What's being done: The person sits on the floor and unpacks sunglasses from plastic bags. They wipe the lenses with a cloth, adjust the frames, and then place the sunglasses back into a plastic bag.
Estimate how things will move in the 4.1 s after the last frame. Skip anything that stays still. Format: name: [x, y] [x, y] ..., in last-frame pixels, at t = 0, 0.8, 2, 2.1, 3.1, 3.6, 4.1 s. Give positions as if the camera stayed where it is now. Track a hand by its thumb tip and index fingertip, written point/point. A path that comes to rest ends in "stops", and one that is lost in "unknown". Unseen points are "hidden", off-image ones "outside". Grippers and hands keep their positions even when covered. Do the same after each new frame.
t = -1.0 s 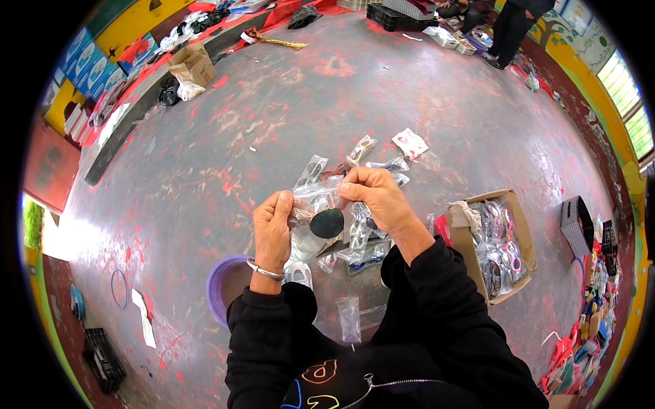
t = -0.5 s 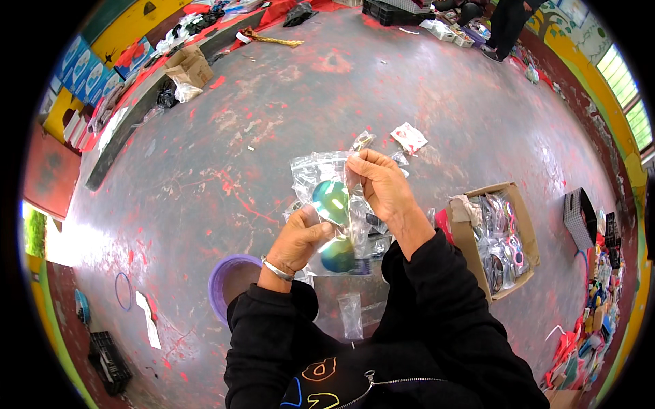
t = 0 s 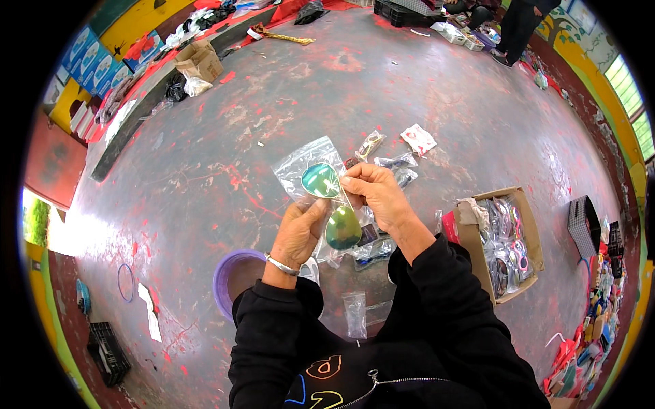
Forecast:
green mirrored sunglasses in clear plastic bag: [327, 202] [290, 194] [324, 192] [323, 192] [324, 219] [351, 212] [514, 245]
left hand: [321, 199]/[329, 189] [276, 185]/[283, 180] [277, 185]/[283, 205] [276, 185]/[282, 205] [282, 189]/[285, 189] [268, 172]/[266, 195] [281, 177]/[276, 199]
right hand: [345, 180]/[344, 184] [366, 162]/[360, 174] [363, 160]/[369, 176] [363, 159]/[370, 176] [335, 199]/[334, 199] [355, 180]/[358, 184] [529, 255]/[522, 252]

